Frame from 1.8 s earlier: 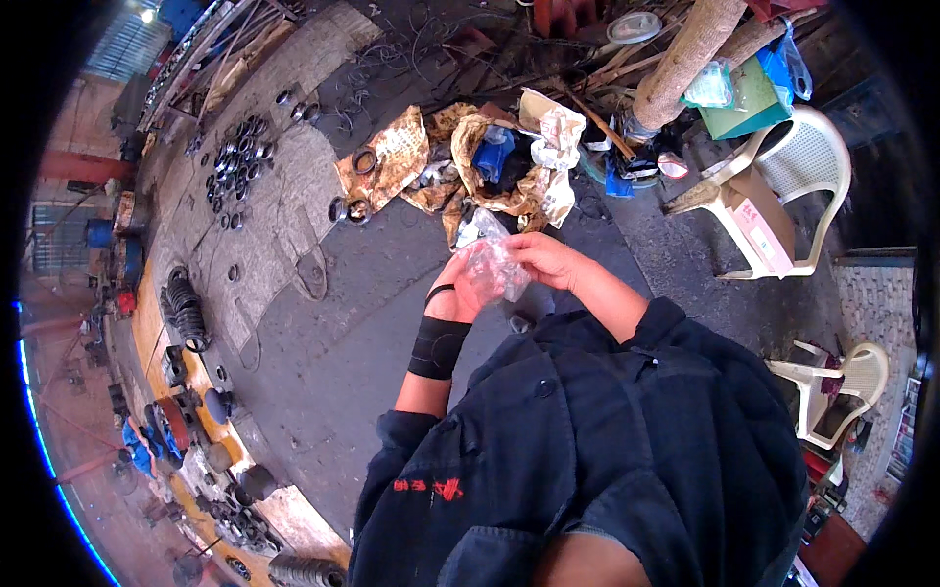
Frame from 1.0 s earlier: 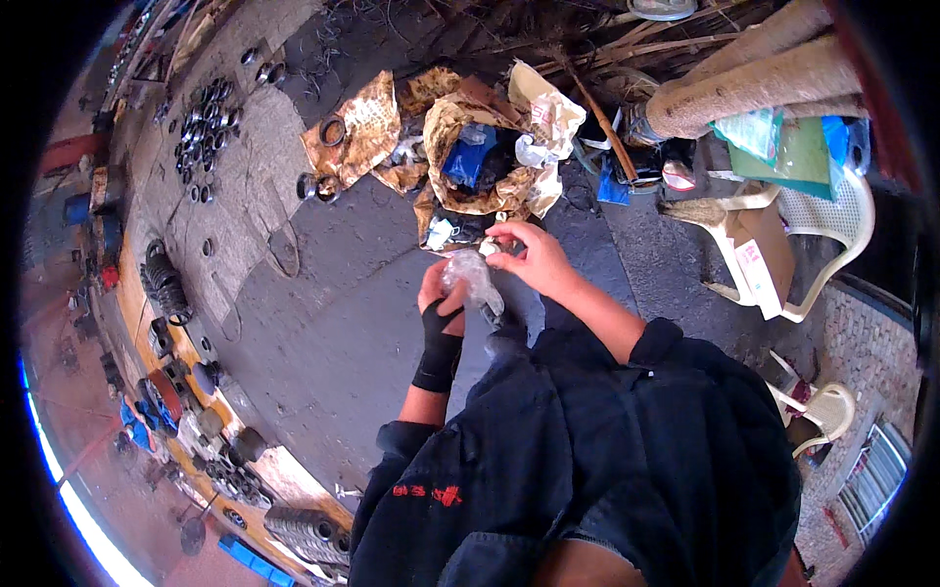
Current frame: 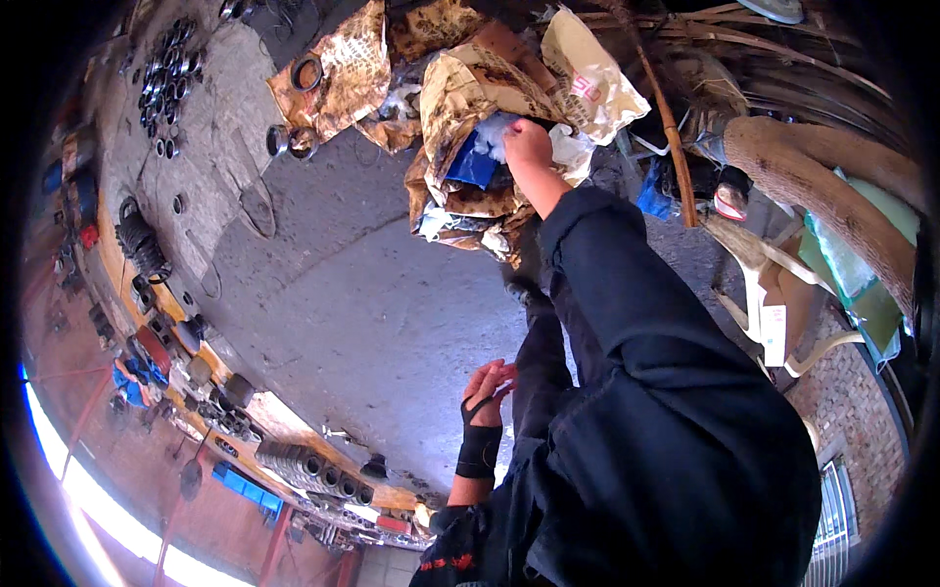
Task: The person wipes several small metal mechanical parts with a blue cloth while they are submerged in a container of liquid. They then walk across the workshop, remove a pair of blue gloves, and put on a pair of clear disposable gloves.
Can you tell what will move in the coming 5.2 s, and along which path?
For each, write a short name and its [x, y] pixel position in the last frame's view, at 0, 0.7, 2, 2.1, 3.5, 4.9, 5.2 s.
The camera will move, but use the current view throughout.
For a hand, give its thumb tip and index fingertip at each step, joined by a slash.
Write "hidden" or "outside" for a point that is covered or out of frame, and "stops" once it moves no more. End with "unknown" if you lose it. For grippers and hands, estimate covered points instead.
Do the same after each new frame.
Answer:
left hand: [491, 370]/[501, 362] [499, 363]/[509, 357] [555, 434]/[569, 432] [572, 441]/[588, 431] [823, 422]/[826, 379] [794, 418]/[797, 385] [814, 407]/[817, 376]
right hand: [505, 130]/[514, 126] [535, 109]/[504, 109] [764, 389]/[738, 395] [773, 400]/[744, 404] unknown

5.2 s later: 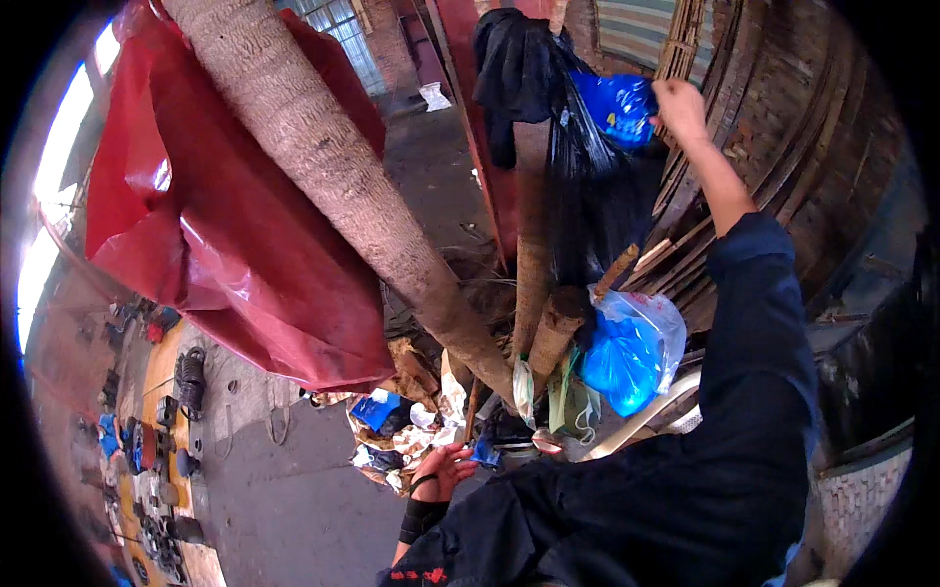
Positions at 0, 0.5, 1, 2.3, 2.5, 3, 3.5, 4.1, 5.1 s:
blue printed plastic glove packet: [617, 109] [665, 52] [381, 493] [328, 563] [337, 560] [360, 565] [364, 570] [395, 564] [390, 574]
left hand: [439, 448]/[461, 446] [448, 444]/[470, 443] [453, 559]/[426, 483] [320, 560]/[330, 546] [330, 558]/[338, 543] [367, 568]/[407, 574] [361, 579]/[332, 550] [374, 569]/[372, 556] [358, 566]/[372, 559]
right hand: [655, 77]/[656, 89] outside [353, 369]/[368, 388] [349, 564]/[323, 543] [355, 566]/[344, 545] [355, 543]/[355, 543] [353, 554]/[350, 551] [379, 537]/[377, 540] [387, 551]/[387, 555]

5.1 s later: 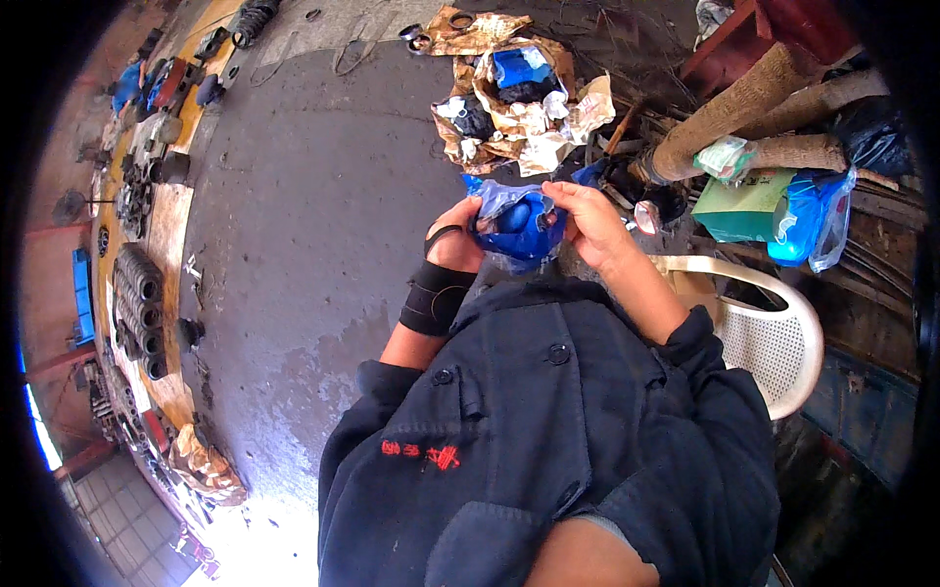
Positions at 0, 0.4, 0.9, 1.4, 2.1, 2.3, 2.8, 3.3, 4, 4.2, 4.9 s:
blue printed plastic glove packet: [514, 223] [519, 228] [536, 230] [533, 193] [510, 159] [514, 171] [533, 179] [536, 181] [532, 183] [536, 193] [526, 220]
left hand: [472, 191]/[497, 191] [501, 224]/[521, 235] [508, 218]/[527, 220] [499, 230]/[519, 226] [492, 226]/[477, 190] [495, 228]/[477, 193] [497, 223]/[483, 183] [487, 206]/[479, 174] [466, 181]/[484, 165] [474, 190]/[493, 171] [481, 201]/[506, 211]
right hand: [545, 187]/[538, 192] [529, 229]/[517, 252] [551, 201]/[532, 214] [552, 167]/[540, 165] [546, 218]/[542, 219] [542, 225]/[540, 218] [550, 224]/[544, 206] [531, 234]/[525, 214] [531, 216]/[529, 204] [557, 199]/[548, 190] [559, 210]/[547, 222]

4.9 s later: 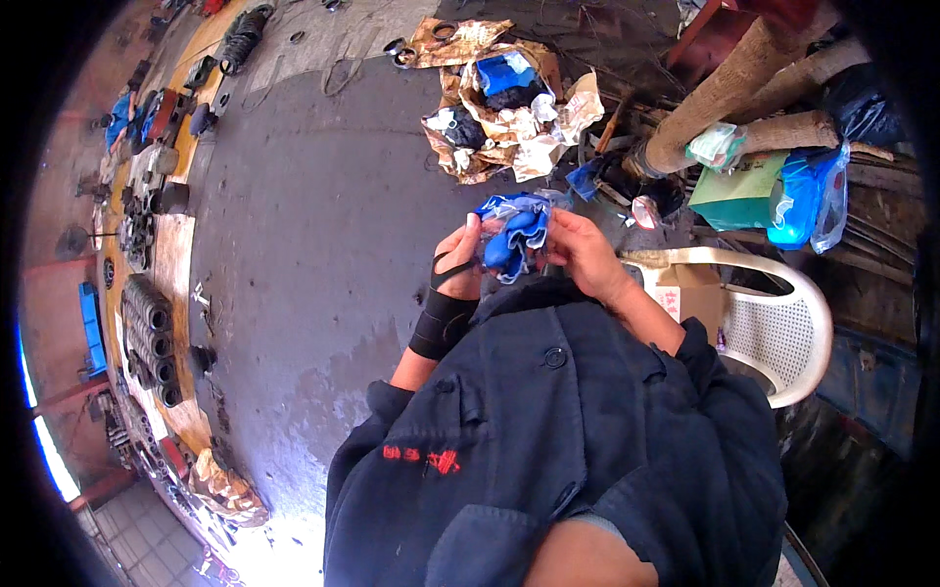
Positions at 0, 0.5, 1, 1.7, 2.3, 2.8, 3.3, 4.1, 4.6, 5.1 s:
blue printed plastic glove packet: [515, 230] [534, 260] [532, 257] [522, 244] [499, 220] [489, 202] [466, 218] [494, 279] [476, 276] [482, 212]
left hand: [470, 216]/[496, 222] [502, 249]/[522, 248] [498, 228]/[524, 242] [493, 204]/[517, 221] [469, 217]/[474, 216] [497, 220]/[492, 235] [435, 202]/[443, 222] [488, 248]/[495, 269] [464, 259]/[475, 250] [467, 224]/[467, 224]
right hand: [547, 218]/[536, 230] [540, 240]/[533, 246] [532, 244]/[561, 213] [541, 259]/[561, 226] [541, 233]/[559, 237] [527, 230]/[536, 238] [502, 257]/[516, 255] [517, 282]/[511, 267] [521, 285]/[521, 276] [537, 207]/[539, 217]

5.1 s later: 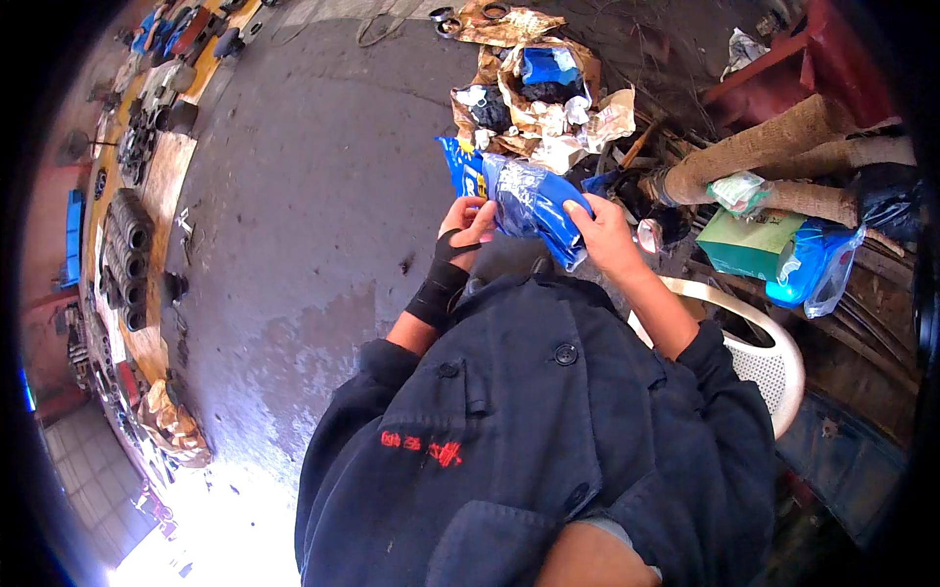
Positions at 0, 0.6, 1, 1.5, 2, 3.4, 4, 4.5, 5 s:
blue printed plastic glove packet: [507, 195] [516, 219] [511, 210] [499, 195] [444, 172] [406, 170] [498, 92] [535, 60] [553, 62]
blue rubber glove: hidden hidden hidden [518, 236] [525, 239] [644, 226] [662, 227] [634, 235] [618, 235]
blue rubber glove: hidden hidden hidden hidden [512, 253] [639, 264] [644, 244] [605, 238] [589, 230]
left hand: [488, 204]/[486, 204] [503, 205]/[504, 216] [502, 193]/[498, 208] [486, 157]/[479, 183] [407, 134]/[417, 155] [361, 156]/[357, 169] [459, 118]/[449, 122] [517, 96]/[504, 89] [560, 83]/[555, 87]
right hand: [565, 205]/[563, 215] [573, 201]/[551, 223] [521, 255]/[523, 256] [513, 256]/[513, 259] [565, 281]/[573, 260] [695, 301]/[702, 272] [673, 282]/[682, 271] [625, 266]/[639, 270] [599, 242]/[611, 271]

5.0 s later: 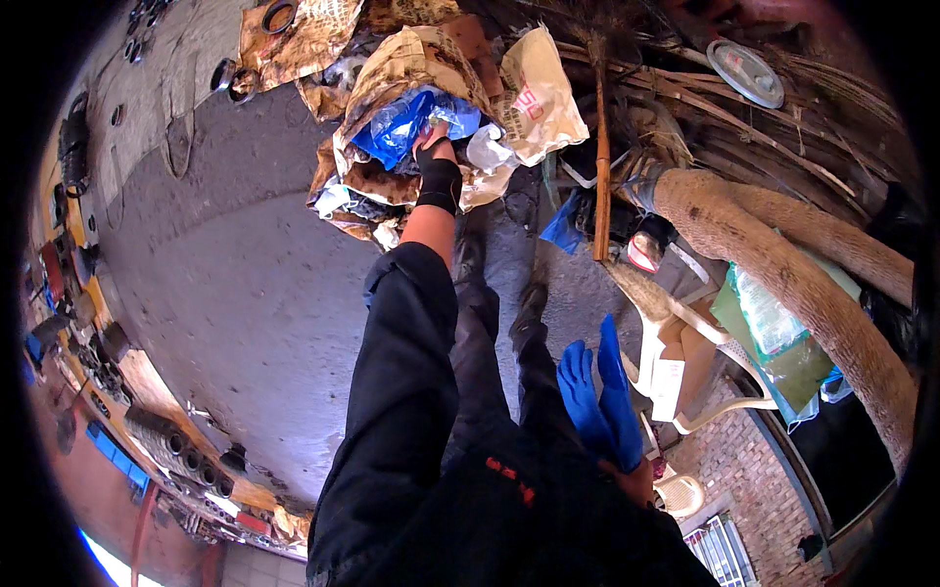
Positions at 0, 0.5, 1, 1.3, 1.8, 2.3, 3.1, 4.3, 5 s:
blue printed plastic glove packet: [414, 125] [393, 111] [415, 113] stops
blue rubber glove: [618, 396] [616, 389] [629, 387] [642, 378] [598, 416] [628, 519] [650, 551] [683, 570] [646, 549]
blue rubber glove: [585, 402] [582, 393] [593, 392] [606, 387] hidden hidden hidden [616, 488] [615, 519]
left hand: [442, 119]/[436, 119] [418, 96]/[412, 94] [403, 117]/[404, 108] [456, 181]/[445, 172] [563, 447]/[606, 408] [625, 520]/[660, 509] [635, 562]/[655, 539] [613, 505]/[624, 470] [623, 512]/[662, 486]
right hand: [598, 465]/[616, 452] [594, 454]/[616, 446] [603, 461]/[620, 447] [615, 456]/[628, 438] [612, 460]/[658, 436] [655, 541]/[684, 511] [742, 545]/[747, 524] [710, 573]/[708, 566] [660, 552]/[659, 554]

